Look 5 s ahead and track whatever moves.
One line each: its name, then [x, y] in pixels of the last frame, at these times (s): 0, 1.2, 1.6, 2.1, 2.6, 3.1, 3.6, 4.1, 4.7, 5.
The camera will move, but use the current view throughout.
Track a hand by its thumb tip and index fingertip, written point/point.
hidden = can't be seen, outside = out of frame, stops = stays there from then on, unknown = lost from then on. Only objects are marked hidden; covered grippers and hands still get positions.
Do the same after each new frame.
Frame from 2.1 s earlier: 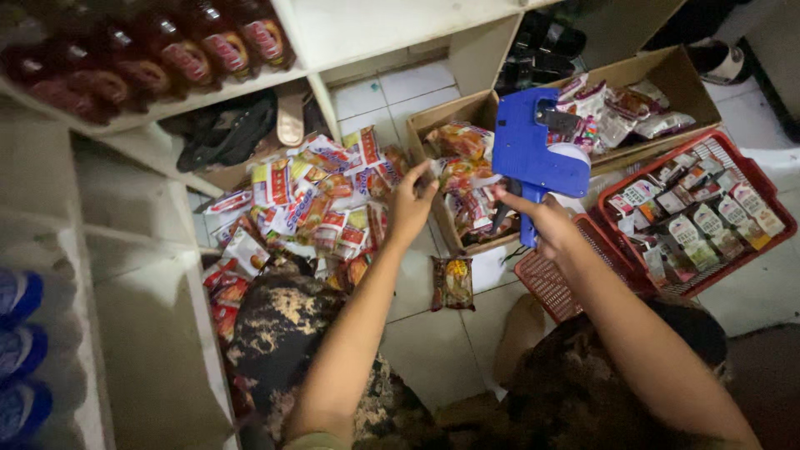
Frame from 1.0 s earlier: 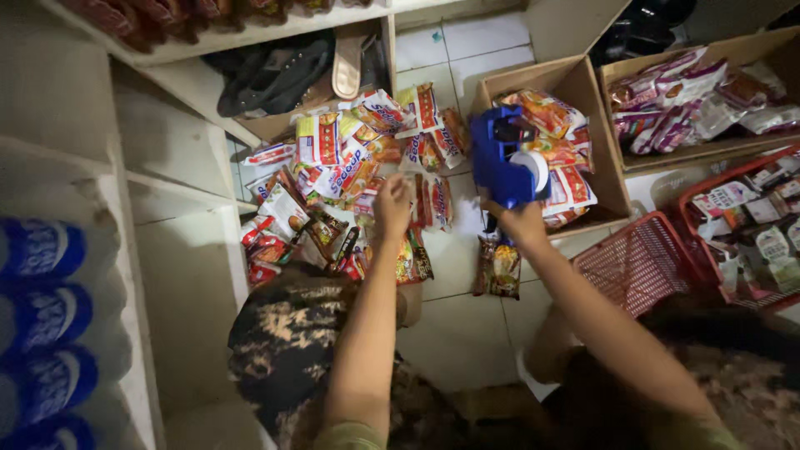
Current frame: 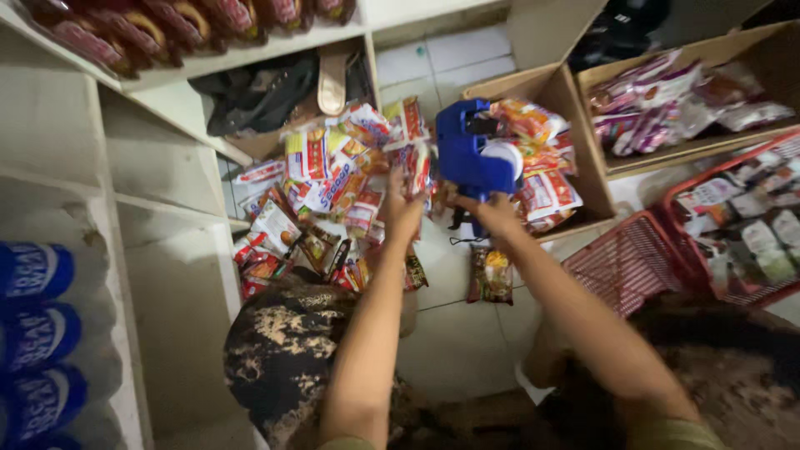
blue price label gun: [472, 154] [615, 174] [649, 163] [646, 180] [689, 179] [705, 185] [647, 190] [640, 189] [632, 187] [611, 203]
white and orange Mie Sedaap noodle packet: [412, 170] [571, 90] [583, 93] [603, 97] [625, 103] [651, 104] [641, 115] [636, 104] [636, 118] [624, 78]
left hand: [427, 191]/[405, 169] [545, 86]/[521, 68] [553, 81]/[529, 69] [566, 76]/[544, 66] [588, 81]/[564, 71] [609, 115]/[586, 85] [597, 107]/[589, 94] [582, 101]/[574, 87] [574, 104]/[567, 99] [538, 72]/[536, 62]
right hand: [455, 199]/[460, 181] [578, 219]/[586, 204] [594, 226]/[584, 219] [599, 233]/[597, 222] [626, 236]/[609, 238] [638, 238]/[622, 234] [611, 232]/[619, 224] [607, 232]/[609, 227] [600, 237]/[604, 226] [591, 254]/[594, 249]

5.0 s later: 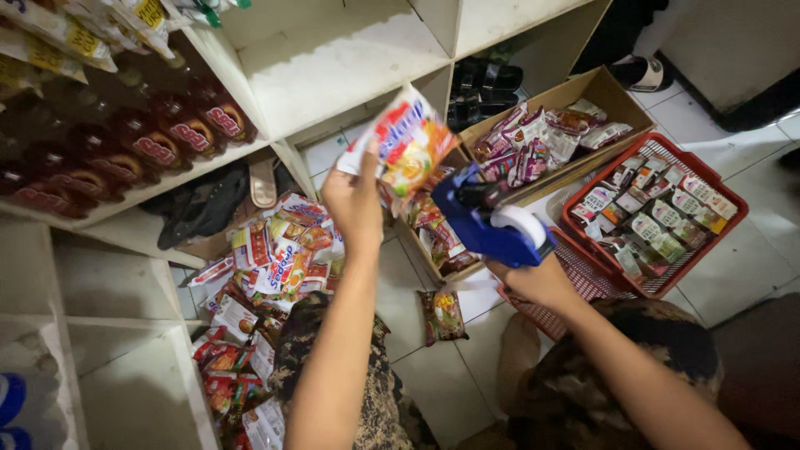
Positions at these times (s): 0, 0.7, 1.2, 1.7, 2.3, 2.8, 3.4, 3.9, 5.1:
blue price label gun: [488, 219] [553, 164] [539, 151] [524, 169] [406, 189] [350, 199] [380, 168] [533, 142] [507, 186]
white and orange Mie Sedaap noodle packet: [402, 144] [442, 147] [461, 181] [445, 210] stops
white and orange Mie Sedaap noodle packet: [300, 210] [300, 210] [300, 210] [300, 210] [300, 210] [301, 219] [319, 213] [428, 197] [438, 142]
left hand: [375, 146]/[377, 139] [398, 142]/[400, 134] [441, 197]/[414, 172] [430, 222]/[397, 198] [318, 244]/[299, 212] [298, 226]/[285, 197] [297, 205]/[289, 203] [401, 205]/[399, 191] [415, 150]/[419, 149]
right hand: [486, 262]/[490, 257] [510, 202]/[512, 194] [499, 184]/[503, 177] [496, 203]/[497, 198] [382, 227]/[382, 217] [324, 225]/[323, 222] [357, 204]/[361, 195] [480, 193]/[487, 177] [485, 229]/[490, 234]

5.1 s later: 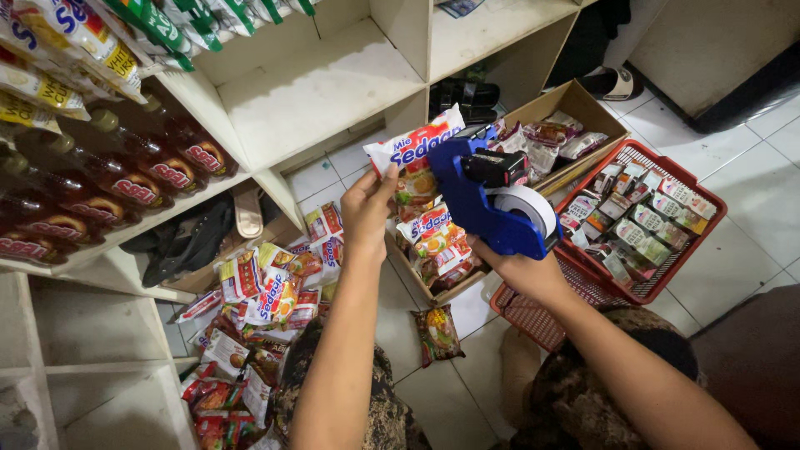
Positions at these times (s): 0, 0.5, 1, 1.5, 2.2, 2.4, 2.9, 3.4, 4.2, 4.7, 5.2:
blue price label gun: [488, 198] [488, 191] [500, 186] [486, 190] [505, 178] [498, 183] [483, 197] [481, 198] [471, 232] [517, 152] [529, 147]
white and orange Mie Sedaap noodle packet: [416, 159] [405, 160] [407, 160] [406, 156] [408, 160] [410, 161] [412, 161] [410, 163] [382, 150] [400, 171] [426, 190]
left hand: [394, 168]/[398, 167] [380, 168]/[384, 162] [368, 165]/[377, 159] [372, 164]/[387, 165] [371, 165]/[385, 179] [376, 164]/[390, 174] [381, 170]/[394, 168] [380, 175]/[396, 176] [331, 161]/[348, 160] [346, 168]/[365, 173] [374, 182]/[385, 194]
right hand: [469, 242]/[475, 246] [470, 234]/[475, 234] [474, 243]/[475, 243] [469, 235]/[477, 243] [481, 233]/[477, 237] [475, 236]/[475, 235] [473, 240]/[480, 240] [473, 241]/[477, 243] [471, 268]/[472, 230] [480, 196]/[481, 182] [482, 195]/[484, 189]

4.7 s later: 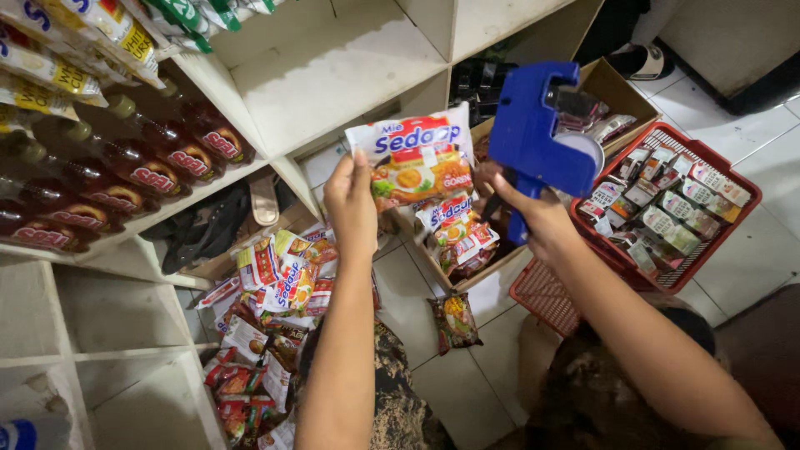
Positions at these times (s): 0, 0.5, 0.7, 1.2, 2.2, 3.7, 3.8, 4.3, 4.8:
blue price label gun: [538, 138] [549, 132] [557, 134] [594, 134] [525, 156] [284, 260] [286, 258] [341, 208] [486, 155]
white and orange Mie Sedaap noodle packet: [414, 157] [440, 177] [448, 171] [482, 166] [417, 187] [399, 210] [399, 210] hidden hidden
white and orange Mie Sedaap noodle packet: [290, 285] [290, 285] [290, 285] [290, 285] [290, 285] [275, 320] [276, 317] [311, 271] [379, 237]
left hand: [358, 155]/[377, 160] [386, 169]/[397, 182] [394, 163]/[384, 146] [415, 160]/[392, 129] [405, 198]/[393, 185] [250, 317]/[234, 301] [254, 317]/[242, 302] [301, 274]/[290, 260] [354, 226]/[350, 218]
right hand: [497, 185]/[498, 169] [498, 183]/[500, 177] [500, 179]/[505, 177] [537, 175]/[526, 169] [494, 192]/[494, 188] [269, 292]/[266, 289] [273, 294]/[270, 289] [349, 267]/[343, 259] [455, 221]/[449, 197]

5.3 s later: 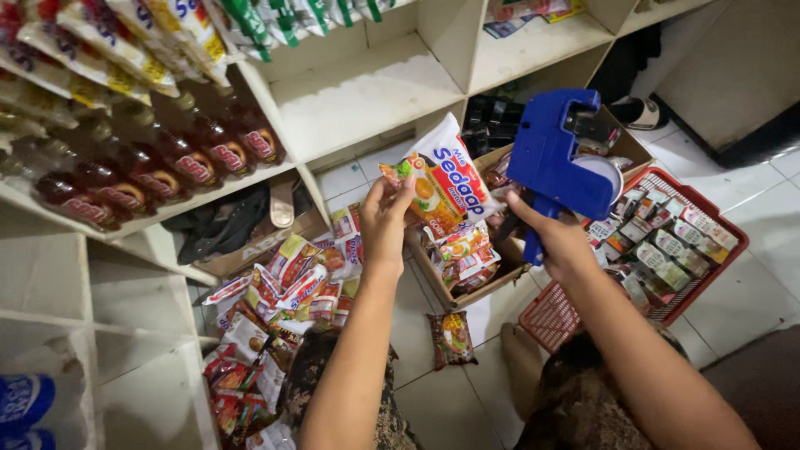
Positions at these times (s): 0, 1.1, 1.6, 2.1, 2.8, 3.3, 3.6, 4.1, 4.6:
blue price label gun: [556, 160] [549, 157] [569, 150] [565, 154] [601, 152] [589, 147] [544, 184] [527, 184] [526, 184]
white and orange Mie Sedaap noodle packet: [442, 181] [452, 212] [454, 210] [465, 193] [478, 197] [462, 193] [439, 172] [429, 170] [429, 170]
left hand: [411, 180]/[410, 183] [428, 175]/[434, 167] [408, 174]/[416, 169] [411, 173]/[424, 172] [420, 183]/[414, 190] [416, 177]/[413, 183] [393, 170]/[391, 175] [386, 166]/[387, 172] [386, 165]/[387, 171]
right hand: [514, 199]/[516, 187] [510, 204]/[519, 191] [522, 191]/[526, 179] [516, 204]/[523, 193] [546, 198]/[551, 190] [543, 195]/[544, 188] [517, 223]/[522, 221] [498, 234]/[500, 233] [503, 238]/[501, 236]

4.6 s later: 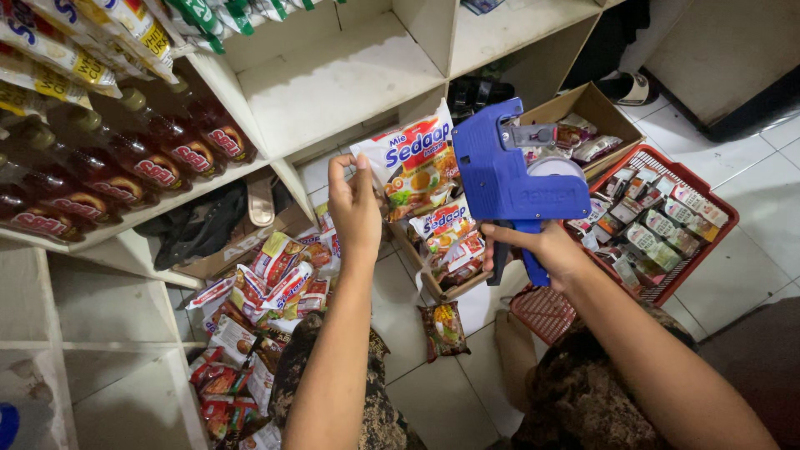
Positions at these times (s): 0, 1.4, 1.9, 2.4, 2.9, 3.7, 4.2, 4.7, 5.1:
blue price label gun: [512, 175] [479, 196] [479, 195] [474, 209] [521, 149] [536, 146] [505, 174] [481, 177] [369, 218]
white and orange Mie Sedaap noodle packet: [410, 161] [407, 158] [402, 160] [388, 153] [411, 176] [458, 195] [444, 224] stops
left hand: [362, 159]/[364, 165] [368, 167]/[368, 174] [361, 170]/[360, 175] [347, 172]/[344, 174] [352, 163]/[349, 165] [438, 205]/[414, 190] [427, 249]/[411, 233] [342, 235]/[341, 221] [241, 285]/[237, 276]
right hand: [489, 233]/[487, 231] [472, 235]/[478, 222] [476, 241]/[477, 229] [481, 255]/[482, 241] [486, 197]/[493, 184] [502, 192]/[511, 180] [491, 212]/[503, 201] [460, 219]/[460, 216] [361, 262]/[361, 249]

